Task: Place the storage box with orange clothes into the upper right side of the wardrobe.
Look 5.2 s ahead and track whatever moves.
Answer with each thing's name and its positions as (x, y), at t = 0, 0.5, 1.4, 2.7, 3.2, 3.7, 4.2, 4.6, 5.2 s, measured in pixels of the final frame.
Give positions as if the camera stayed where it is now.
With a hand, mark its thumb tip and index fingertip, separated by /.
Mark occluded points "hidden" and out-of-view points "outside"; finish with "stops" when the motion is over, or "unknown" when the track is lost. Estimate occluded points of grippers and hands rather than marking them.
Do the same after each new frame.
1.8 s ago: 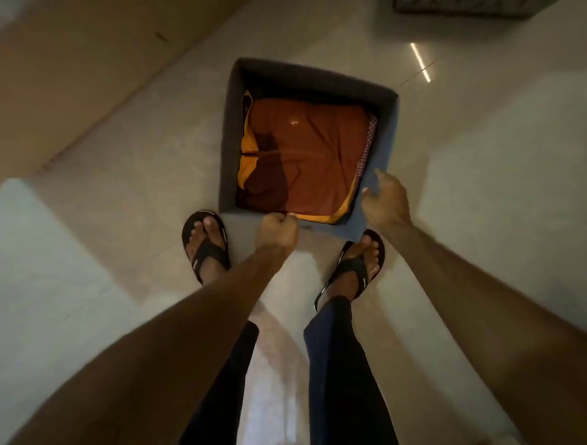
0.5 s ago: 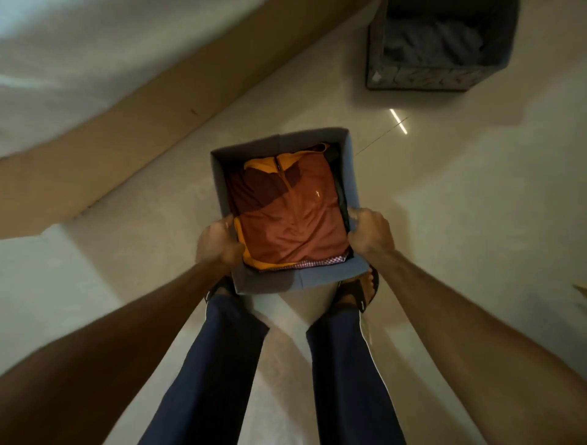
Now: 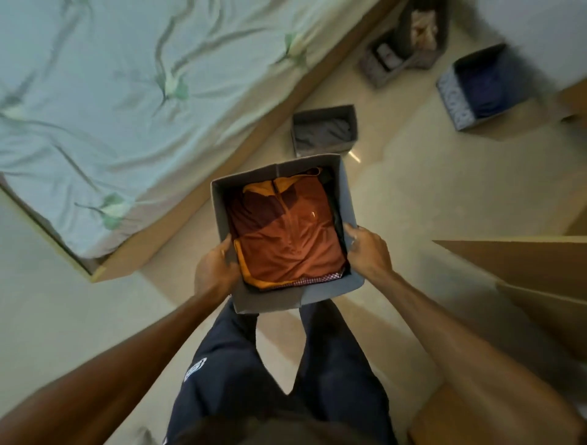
storage box with orange clothes: (286, 234) (387, 150) outside outside outside outside outside outside outside
left hand: (240, 257)/(234, 228) (332, 155)/(336, 105) outside outside outside outside outside outside outside
right hand: (355, 244)/(346, 221) (520, 175)/(513, 143) outside outside outside outside outside outside outside

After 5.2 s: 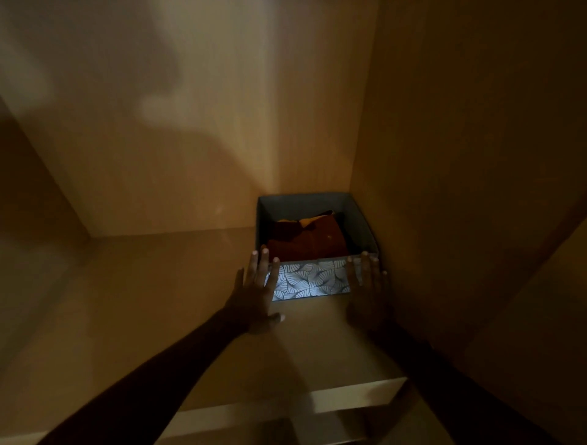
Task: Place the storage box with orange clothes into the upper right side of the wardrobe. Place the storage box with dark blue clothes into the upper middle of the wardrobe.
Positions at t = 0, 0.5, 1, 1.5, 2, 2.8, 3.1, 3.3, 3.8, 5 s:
left hand: (289, 318)/(277, 259) (291, 309)/(278, 252) (250, 341)/(245, 324) outside unknown
right hand: (351, 306)/(350, 264) (344, 312)/(347, 260) (303, 332)/(315, 291) outside unknown

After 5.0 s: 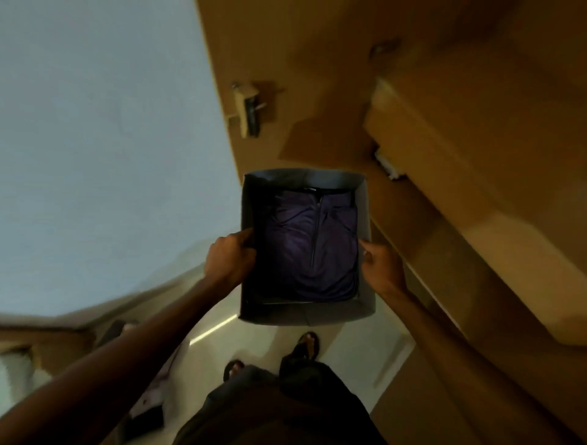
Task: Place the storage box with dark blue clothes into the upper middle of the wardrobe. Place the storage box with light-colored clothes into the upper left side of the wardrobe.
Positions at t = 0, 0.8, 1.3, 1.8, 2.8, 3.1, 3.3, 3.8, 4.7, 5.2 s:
storage box with dark blue clothes: (306, 246) (488, 144) (560, 109) (575, 107) outside stops
left hand: (246, 250)/(253, 231) (456, 91)/(459, 93) (539, 83)/(548, 69) (508, 98)/(533, 72) (511, 107)/(566, 53) (519, 100)/(551, 65) (514, 95)/(515, 87) (419, 144)/(421, 133) (144, 362)/(134, 350) outside
right hand: (371, 252)/(357, 238) (586, 159)/(581, 140) (586, 107)/outside outside outside outside (558, 136)/outside (460, 156)/(476, 141) (191, 294)/(182, 268) outside

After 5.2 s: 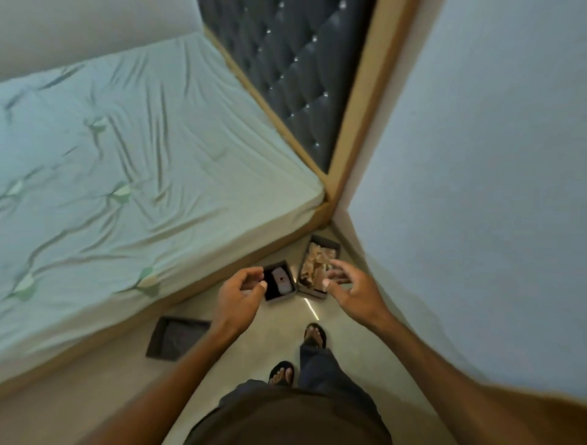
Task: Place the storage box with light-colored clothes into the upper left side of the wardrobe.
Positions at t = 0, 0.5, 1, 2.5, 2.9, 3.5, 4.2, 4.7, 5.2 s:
storage box with light-colored clothes: (317, 266) (317, 266) (319, 262) (328, 302) (424, 409) outside outside hidden hidden
left hand: (263, 283)/(263, 270) (281, 248)/(279, 242) (302, 272)/(302, 270) (300, 286)/(310, 281) (394, 385)/(404, 384) outside unknown
right hand: (324, 281)/(328, 260) (306, 237)/(307, 231) (320, 271)/(323, 267) (351, 329)/(355, 319) outside outside unknown

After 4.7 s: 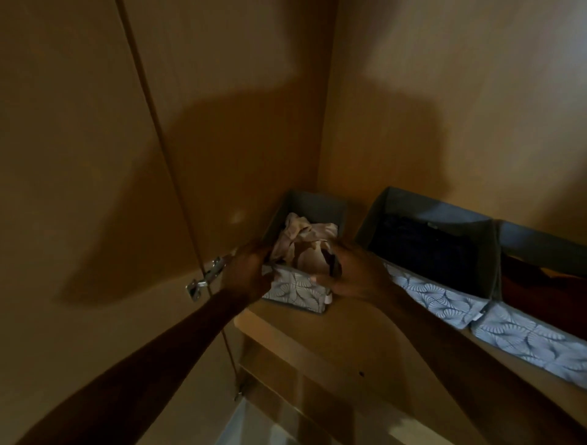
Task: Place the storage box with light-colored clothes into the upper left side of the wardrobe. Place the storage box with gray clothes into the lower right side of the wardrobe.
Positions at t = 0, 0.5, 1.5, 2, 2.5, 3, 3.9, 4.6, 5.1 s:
storage box with light-colored clothes: (304, 251) (317, 233) (325, 219) (326, 217) (320, 217) stops
left hand: (277, 272)/(274, 248) (290, 259)/(284, 219) (292, 258)/(296, 212) (294, 248)/(301, 210) (259, 289)/(258, 276) outside unknown
right hand: (310, 278)/(326, 245) (327, 255)/(335, 238) (329, 241)/(338, 224) (330, 237)/(336, 221) (290, 278)/(295, 261) (230, 406)/(222, 384) unknown

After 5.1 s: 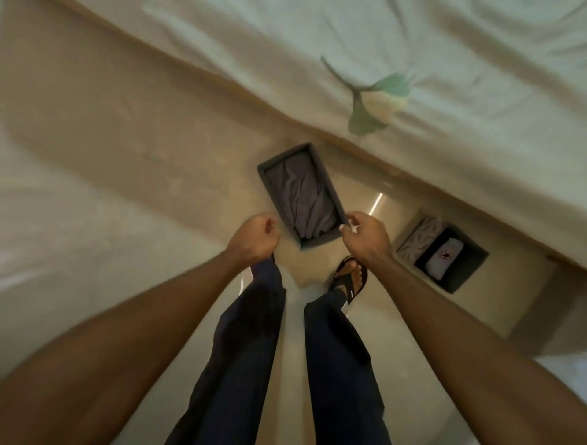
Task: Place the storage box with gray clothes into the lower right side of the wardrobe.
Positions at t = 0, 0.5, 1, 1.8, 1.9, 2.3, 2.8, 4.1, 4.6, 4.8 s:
storage box with gray clothes: (303, 195) (300, 191) (333, 228) outside outside outside outside hidden hidden hidden
left hand: (277, 232)/(280, 228) (287, 210)/(287, 210) (304, 241)/(303, 242) outside outside outside outside unknown
right hand: (341, 225)/(344, 214) (330, 195)/(325, 193) (387, 259)/(375, 257) outside outside outside outside unknown

